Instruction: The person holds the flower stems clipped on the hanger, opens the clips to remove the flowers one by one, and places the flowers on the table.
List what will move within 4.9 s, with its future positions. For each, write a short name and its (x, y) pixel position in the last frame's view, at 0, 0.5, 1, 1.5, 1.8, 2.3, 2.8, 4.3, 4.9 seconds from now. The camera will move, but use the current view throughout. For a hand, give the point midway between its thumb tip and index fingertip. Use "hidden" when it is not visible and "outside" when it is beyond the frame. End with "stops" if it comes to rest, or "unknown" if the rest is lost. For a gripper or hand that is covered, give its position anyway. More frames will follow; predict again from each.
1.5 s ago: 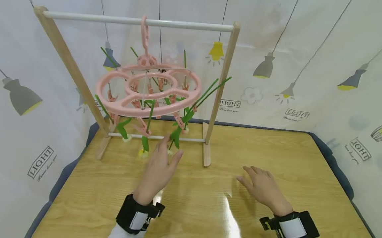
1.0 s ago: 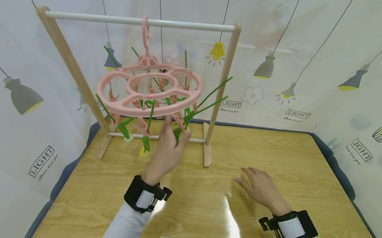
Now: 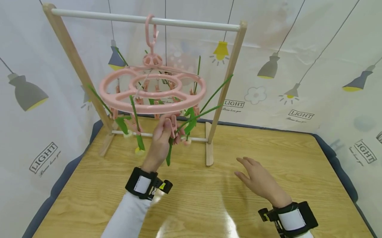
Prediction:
white artificial tulip: (181, 127) (179, 129) (183, 129) (187, 127) (187, 127) (186, 128) (184, 128) (245, 129) (269, 133)
left hand: (177, 116) (173, 121) (176, 114) (184, 120) (185, 121) (185, 122) (183, 122) (172, 124) (168, 126)
right hand: (234, 162) (223, 137) (211, 113) (214, 106) (213, 104) (206, 106) (202, 107) (256, 97) (275, 102)

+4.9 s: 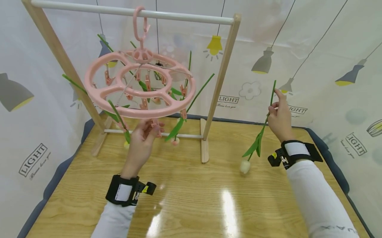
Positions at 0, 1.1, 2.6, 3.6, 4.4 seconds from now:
white artificial tulip: (263, 129) (292, 155) (279, 182) (285, 178) (285, 178)
left hand: (162, 124) (159, 124) (158, 123) (157, 122) (154, 120)
right hand: (270, 98) (290, 123) (275, 152) (274, 141) (207, 114)

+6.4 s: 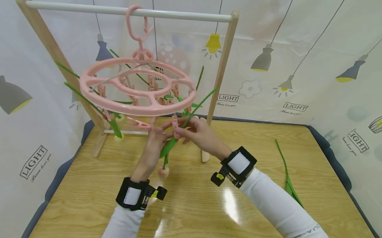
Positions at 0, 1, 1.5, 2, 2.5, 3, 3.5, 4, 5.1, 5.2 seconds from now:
pale pink artificial tulip: (180, 132) (165, 130) (164, 131) (166, 133) (166, 132) (166, 134) (165, 133) (165, 134) (193, 135) (195, 135)
left hand: (160, 116) (167, 122) (167, 125) (168, 126) (168, 124) (167, 126) (163, 124) (162, 125) (158, 124) (158, 124)
right hand: (176, 127) (176, 133) (185, 119) (184, 115) (185, 113) (184, 111) (182, 113) (181, 115) (200, 112) (202, 111)

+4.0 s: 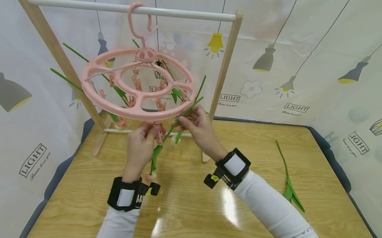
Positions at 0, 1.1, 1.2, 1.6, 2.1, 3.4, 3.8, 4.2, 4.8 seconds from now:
pale pink artificial tulip: (167, 134) (194, 136) (197, 136) (207, 130) (225, 127) (268, 123) (282, 127) (297, 137) (306, 155)
left hand: (163, 125) (160, 124) (160, 124) (160, 125) (155, 124) (152, 125) stops
right hand: (183, 114) (202, 112) (204, 111) (215, 105) (232, 99) (276, 95) (287, 99) (294, 106) (293, 128)

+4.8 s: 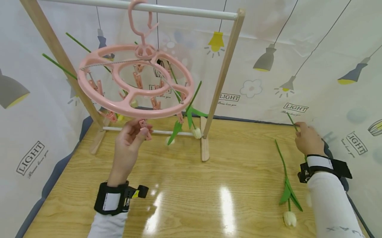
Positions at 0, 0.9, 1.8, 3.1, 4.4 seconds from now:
pale pink artificial tulip: (305, 155) (302, 165) (294, 171) (291, 172) hidden
right hand: (292, 128) (287, 137) (282, 147) (280, 153) (250, 125)

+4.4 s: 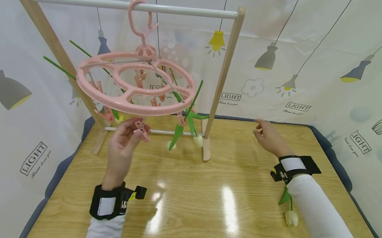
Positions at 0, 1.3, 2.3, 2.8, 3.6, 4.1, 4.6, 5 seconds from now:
white artificial tulip: (183, 120) (182, 122) (182, 129) (176, 135) (169, 132) (167, 133) (165, 133) (168, 135)
left hand: (146, 125) (141, 123) (160, 125) (162, 126) (167, 127) (167, 127) stops
right hand: (251, 125) (182, 118) (180, 122) (173, 128) (174, 125) (181, 120) (188, 113) (186, 112)

